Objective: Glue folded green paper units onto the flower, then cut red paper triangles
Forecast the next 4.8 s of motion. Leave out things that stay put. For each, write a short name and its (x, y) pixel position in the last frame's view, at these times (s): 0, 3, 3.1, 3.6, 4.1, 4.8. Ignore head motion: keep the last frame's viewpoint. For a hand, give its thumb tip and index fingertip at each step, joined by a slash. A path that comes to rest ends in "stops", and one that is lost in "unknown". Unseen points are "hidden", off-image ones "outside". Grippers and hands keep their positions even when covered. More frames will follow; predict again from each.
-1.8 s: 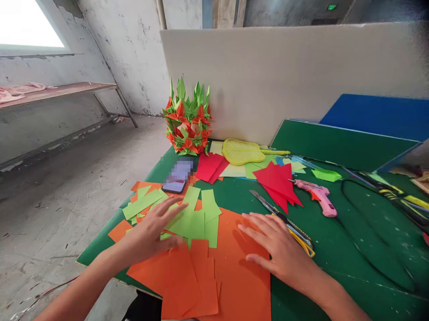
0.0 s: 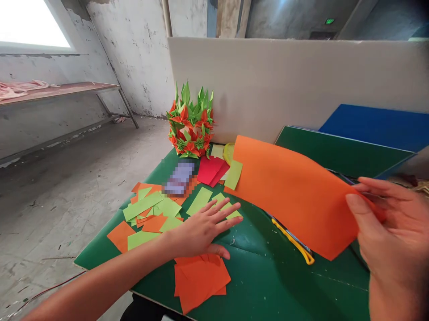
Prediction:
large orange paper sheet: (298, 192) (255, 217) (253, 218) (233, 223) (242, 229) (243, 228)
bunch of light green paper strips: (211, 204) (192, 228) stops
left hand: (232, 260)/(246, 220) (220, 196)/(218, 186) (222, 195)/(220, 190) (227, 196)/(224, 188) (226, 191)/(218, 178) (221, 185)/(214, 189)
right hand: (346, 196)/(363, 180) (308, 210)/(293, 197) (309, 217)/(285, 197) (256, 225)/(248, 205) (253, 213)/(259, 196) (252, 213)/(260, 195)

